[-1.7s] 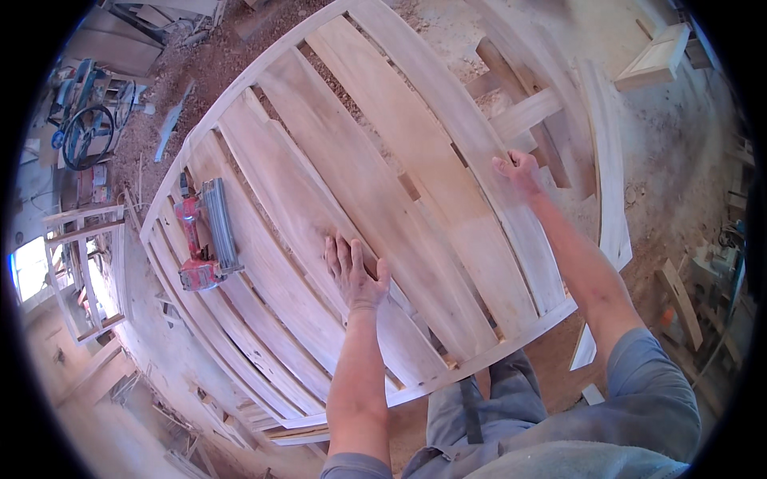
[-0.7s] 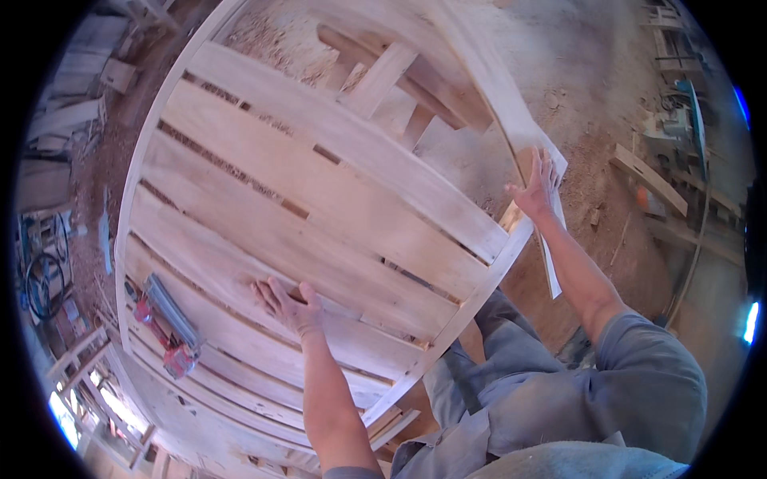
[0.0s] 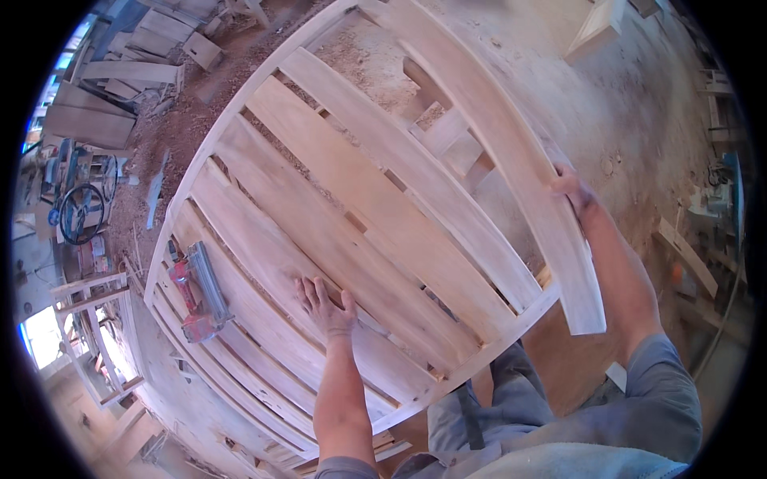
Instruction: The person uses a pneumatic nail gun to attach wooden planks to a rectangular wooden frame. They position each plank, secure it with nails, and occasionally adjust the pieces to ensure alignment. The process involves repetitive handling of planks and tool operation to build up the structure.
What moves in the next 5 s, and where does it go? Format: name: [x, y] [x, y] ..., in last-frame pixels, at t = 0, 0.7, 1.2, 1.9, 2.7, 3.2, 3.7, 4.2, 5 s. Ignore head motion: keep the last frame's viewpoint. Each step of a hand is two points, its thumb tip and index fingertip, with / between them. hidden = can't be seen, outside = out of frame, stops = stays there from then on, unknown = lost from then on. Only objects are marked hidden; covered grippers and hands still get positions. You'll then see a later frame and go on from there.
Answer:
pinkish wooden plank: [491, 126] [451, 125] [456, 136] [460, 120] [469, 120] [462, 118] [510, 146] [520, 158] [488, 129]
left hand: [343, 293]/[317, 277] [347, 292]/[320, 275] [346, 294]/[319, 277] [342, 293]/[316, 277] [342, 292]/[314, 277] [337, 292]/[311, 277] [324, 285]/[295, 272] [343, 292]/[305, 283] [517, 273]/[486, 257]
right hand: [552, 191]/[534, 169] [477, 135]/[474, 127] [533, 218]/[543, 226] [541, 203]/[548, 216] [547, 193]/[558, 209] [544, 192]/[551, 205] [552, 258]/[575, 226] [555, 260]/[578, 231] [591, 359]/[590, 356]

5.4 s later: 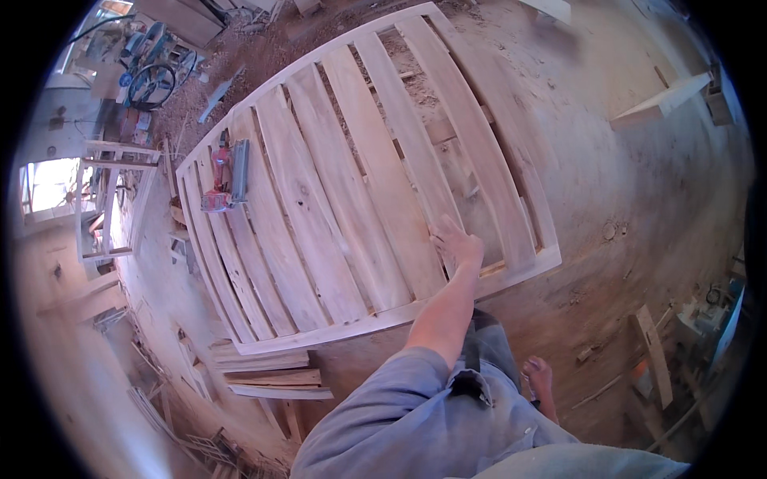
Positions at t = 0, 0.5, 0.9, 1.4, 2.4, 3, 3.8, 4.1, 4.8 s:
narrow pale wooden plank: [411, 138] [412, 138] [413, 147] [419, 178] [297, 379] [260, 401] [280, 392] stops
wide tan wooden plank: hidden hidden hidden hidden [255, 352] [255, 352] [290, 321] [266, 362] [270, 381]
left hand: [466, 239]/[441, 217] [463, 243]/[438, 222] [469, 241]/[437, 223] [459, 269]/[428, 243] [363, 456]/[335, 447] [298, 419]/[297, 426] [335, 405]/[336, 409] [296, 392]/[301, 389] [302, 415]/[298, 406]
right hand: [525, 367]/[528, 359] [534, 373]/[538, 364] [543, 379]/[547, 369] [552, 346]/[553, 334] [313, 407]/[309, 395] [277, 398]/[280, 394] [309, 330]/[308, 318] [305, 374]/[305, 368] [335, 423]/[344, 419]

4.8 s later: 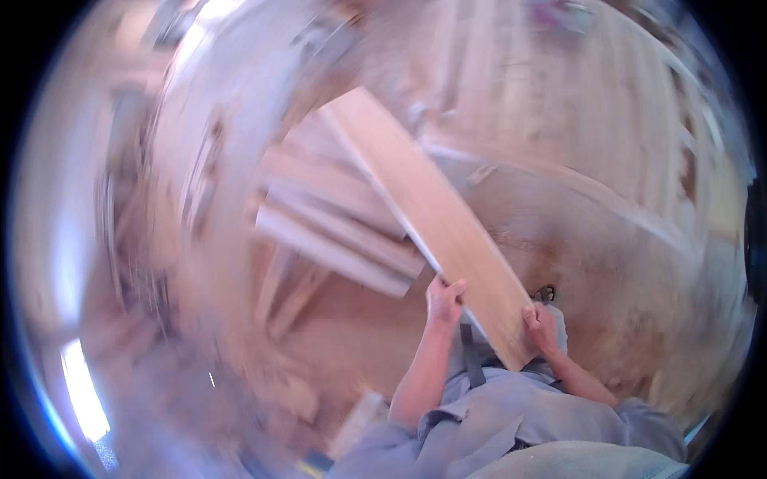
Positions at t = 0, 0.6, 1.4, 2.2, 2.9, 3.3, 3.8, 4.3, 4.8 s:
wide tan wooden plank: [425, 216] [645, 178] [668, 132] [663, 130] [668, 140] stops
left hand: [462, 286]/[456, 270] [632, 259]/[619, 237] [606, 236]/[593, 223] [625, 267]/[612, 255] [629, 266]/[617, 255] [620, 267]/[608, 256] [587, 246]/[576, 233] [628, 281]/[612, 265] [633, 299]/[619, 283]
right hand: [521, 312]/[525, 312] [655, 302]/[643, 312] [683, 203]/[678, 216] [677, 201]/[672, 212] [671, 227]/[671, 221] [661, 247]/[658, 242] [674, 274]/[671, 276] [679, 286]/[676, 285] [670, 305]/[667, 307]

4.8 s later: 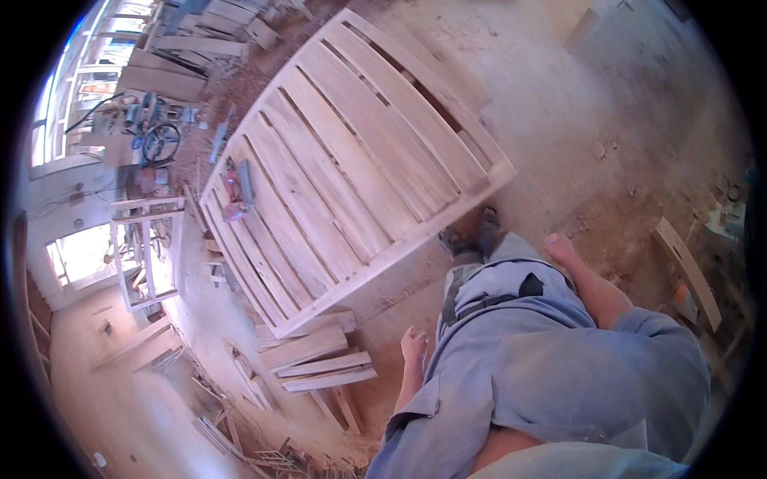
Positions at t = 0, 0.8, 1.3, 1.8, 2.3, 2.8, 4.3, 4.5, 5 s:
pinkish wooden plank: [410, 102] [410, 102] [410, 102] [414, 115] [415, 109] [413, 110] [399, 100] [400, 109] [332, 212]
left hand: [424, 333]/[412, 325] [416, 269]/[409, 262] [439, 216]/[438, 211] [448, 155]/[433, 156] [441, 152]/[436, 154] [437, 151]/[434, 152] [414, 134]/[424, 142] [407, 136]/[419, 140] [381, 224]/[390, 205]
right hand: [547, 243]/[549, 245] [553, 237]/[555, 238] [501, 214]/[502, 212] [475, 197]/[476, 197] [473, 201]/[477, 197] [472, 197]/[471, 199] [515, 212]/[515, 214] [524, 207]/[524, 204] [517, 233]/[506, 219]

